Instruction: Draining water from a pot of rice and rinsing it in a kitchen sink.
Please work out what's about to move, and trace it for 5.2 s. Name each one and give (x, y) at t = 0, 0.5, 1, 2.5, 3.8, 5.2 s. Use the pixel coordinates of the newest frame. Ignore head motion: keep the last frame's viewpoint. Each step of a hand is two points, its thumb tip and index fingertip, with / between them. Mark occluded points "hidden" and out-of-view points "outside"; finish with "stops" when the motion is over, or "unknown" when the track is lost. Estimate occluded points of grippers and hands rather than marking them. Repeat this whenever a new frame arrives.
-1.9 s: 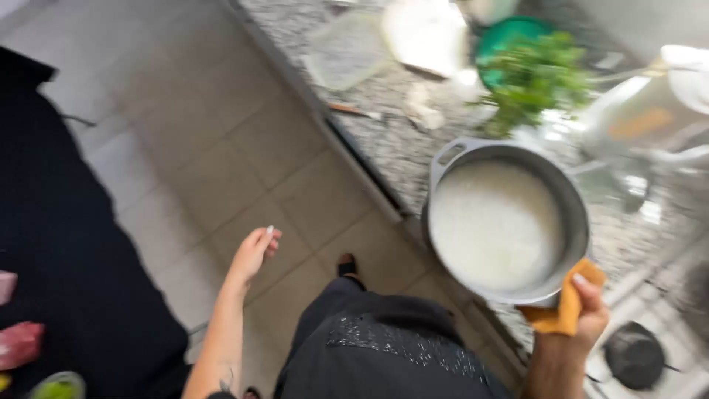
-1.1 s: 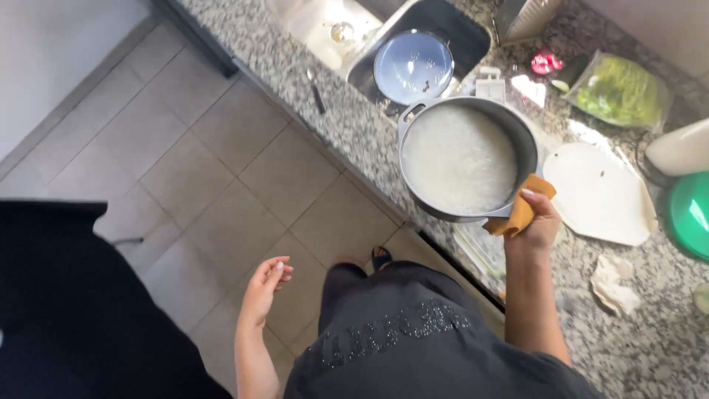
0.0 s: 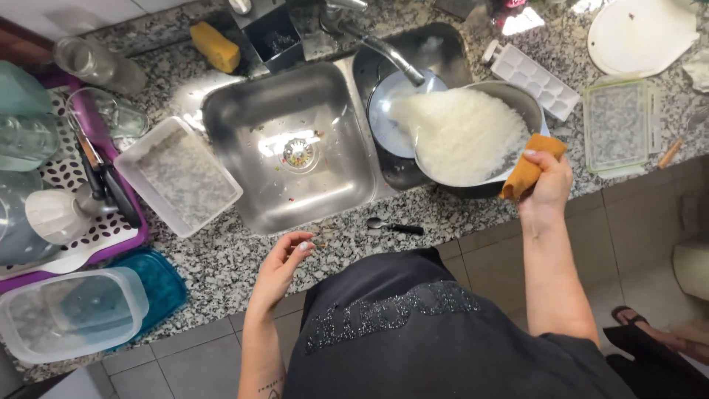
gray metal pot: (479, 137) (478, 119) (474, 84) (473, 81) (443, 141) (459, 98)
orange cloth: (532, 166) (517, 131) (487, 108) (505, 127) (498, 175) (517, 137)
chrome swivel faucet: (385, 52) (385, 52) (385, 52) (371, 63) (387, 58) (387, 58)
left hand: (306, 243)/(310, 235) (290, 261)/(298, 252) (293, 261)/(300, 250) (353, 10)/outside (301, 238)/(301, 228) (305, 237)/(304, 224)
right hand: (529, 152)/(543, 143) (515, 118)/(525, 117) (462, 121)/(471, 135) (505, 112)/(516, 107) (499, 159)/(504, 151) (515, 129)/(522, 106)

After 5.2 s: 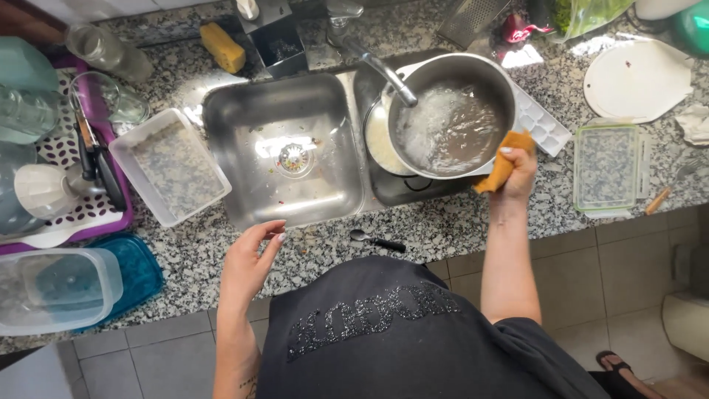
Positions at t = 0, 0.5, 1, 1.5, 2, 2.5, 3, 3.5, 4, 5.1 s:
gray metal pot: (452, 116) (480, 120) (475, 95) (499, 144) (450, 126) (388, 132) (379, 130) stops
orange cloth: (504, 161) (514, 132) (495, 127) (558, 182) (489, 173) (438, 175) (430, 171) stops
left hand: (283, 235)/(284, 223) (264, 258)/(265, 244) (259, 263)/(261, 247) (279, 252)/(285, 238) (306, 254)/(307, 239) (299, 262)/(300, 247) (304, 255)/(306, 241) outside outside (315, 345)/(322, 335)
right hand: (503, 153)/(512, 132) (499, 131)/(509, 124) (465, 148)/(475, 165) (557, 169)/(578, 161) (492, 160)/(497, 153) (438, 170)/(435, 147) (431, 162)/(428, 148) (429, 160)/(433, 147) (427, 160)/(427, 152) (427, 158)/(427, 154)

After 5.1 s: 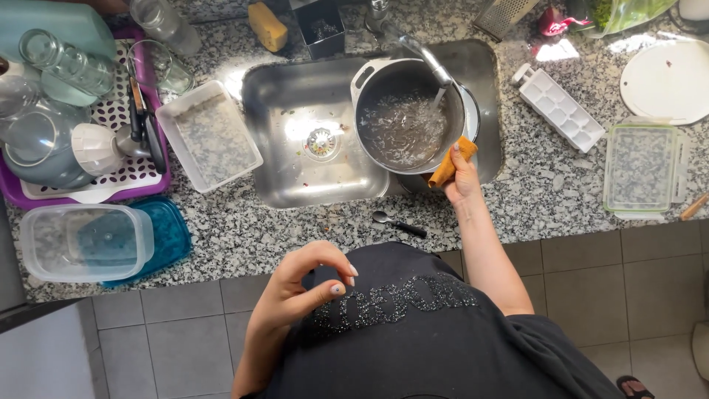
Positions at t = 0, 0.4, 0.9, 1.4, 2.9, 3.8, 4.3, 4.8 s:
gray metal pot: (409, 117) (409, 117) (410, 117) (409, 118) (500, 104) (527, 80) (458, 119) (428, 131)
orange cloth: (452, 163) (453, 162) (451, 165) (449, 165) (545, 114) (572, 102) (500, 164) (474, 178)
left hand: (345, 284)/(352, 276) (347, 280)/(353, 275) (346, 280)/(353, 272) (347, 280)/(354, 272) (302, 268)/(308, 258) (309, 271)/(314, 264) (322, 272)/(328, 261) (333, 274)/(340, 261)
right hand: (454, 146)/(453, 144) (455, 144)/(452, 141) (452, 159)/(455, 146) (450, 151)/(451, 149) (532, 105)/(546, 102) (557, 93)/(576, 95) (500, 156)/(505, 149) (475, 170)/(476, 160)

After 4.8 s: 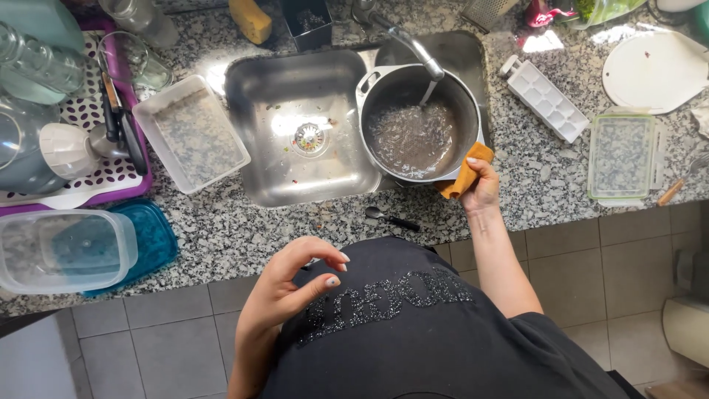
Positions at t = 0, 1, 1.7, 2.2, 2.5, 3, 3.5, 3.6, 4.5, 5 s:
gray metal pot: (420, 124) (429, 134) (442, 138) (449, 130) (478, 118) (520, 113) (533, 74) (532, 71) (562, 168) (559, 163)
orange cloth: (468, 171) (474, 182) (484, 181) (488, 172) (521, 154) (556, 122) (558, 88) (563, 88) (567, 231) (531, 234)
left hand: (337, 276)/(343, 262) (337, 276)/(345, 264) (339, 277)/(346, 264) (338, 277)/(344, 264) (335, 275)/(341, 262) (327, 270)/(333, 257) (322, 271)/(328, 256) (321, 272)/(326, 259) (395, 274)/(394, 268) (400, 251)/(399, 246)
right hand: (468, 162)/(469, 153) (477, 173)/(480, 163) (487, 172)/(490, 164) (493, 164)/(496, 158) (518, 146)/(534, 136) (542, 121)/(563, 127) (530, 104)/(555, 117) (541, 96)/(563, 107) (582, 227)/(582, 209) (550, 234)/(540, 239)

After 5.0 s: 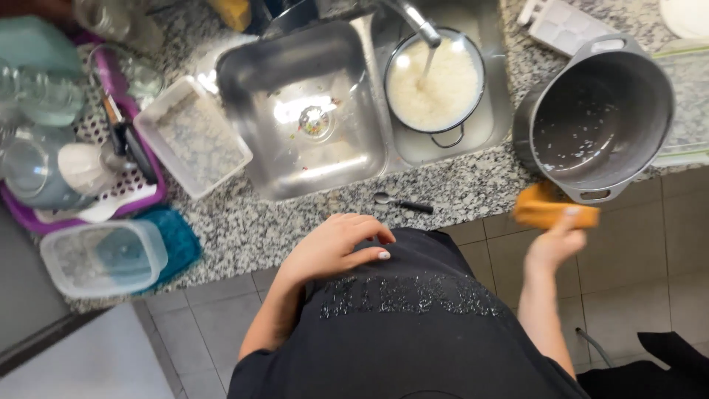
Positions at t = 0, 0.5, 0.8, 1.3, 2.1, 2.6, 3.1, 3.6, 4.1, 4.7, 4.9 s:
orange cloth: (554, 209) (483, 189) stops
blue two-handled colander: (434, 82) (434, 82) (428, 85) (427, 86) (336, 112) (312, 121) (313, 114) stops
small black-handled spoon: (403, 203) (403, 203) (403, 203) (403, 203) (403, 203) (403, 203) (403, 203) (426, 140) (446, 86) (447, 92) (447, 93)
left hand: (387, 254)/(390, 246) (388, 87)/(390, 76) (414, 41)/(390, 29) (409, 45)/(391, 30) (288, 66)/(270, 60) (274, 80)/(263, 80) (273, 80)/(253, 76) (317, 188)/(320, 177) (324, 187)/(328, 178) (330, 177)/(333, 169) (331, 177)/(334, 169)
right hand: (576, 209)/(566, 214) (460, 153)/(468, 146) (445, 111)/(471, 124) (442, 125)/(465, 124) (375, 163)/(393, 135) (325, 160)/(351, 139) (389, 191)/(399, 194) (430, 180)/(432, 173) (454, 83)/(453, 88) (449, 90)/(450, 92) (451, 89)/(451, 92)

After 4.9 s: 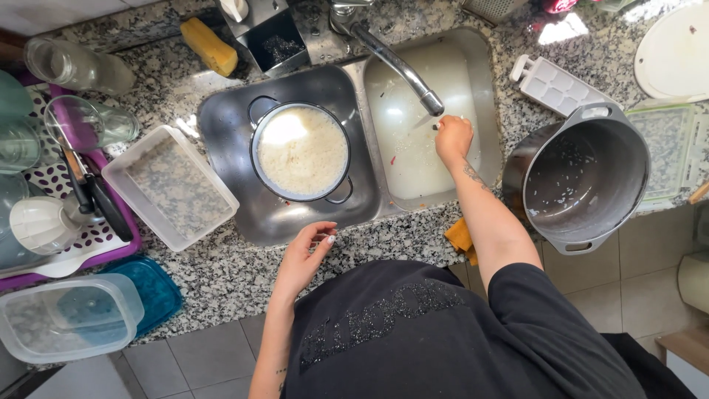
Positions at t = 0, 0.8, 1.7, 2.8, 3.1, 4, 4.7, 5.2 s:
orange cloth: (461, 238) (461, 238) (461, 238) (392, 259) (451, 250) (444, 255) (444, 255) (460, 249)
small black-handled spoon: (436, 126) (444, 149) (353, 210) hidden hidden hidden hidden hidden
chrome swivel faucet: (399, 67) (399, 67) (399, 67) (399, 67) (399, 67) (358, 84) (359, 90) (359, 90)
left hand: (333, 239)/(335, 226) (328, 253)/(330, 237) (335, 295)/(337, 274) (343, 286)/(346, 267) (341, 282)/(342, 262) (307, 277)/(313, 261) (326, 286)/(327, 268) (358, 285)/(362, 266)
right hand: (441, 123)/(441, 126) (461, 152)/(458, 151) (372, 232)/(364, 224) (371, 275)/(356, 255) (430, 259)/(427, 234) (364, 133)/(378, 135) (445, 222)/(441, 220) (443, 249)/(445, 241)

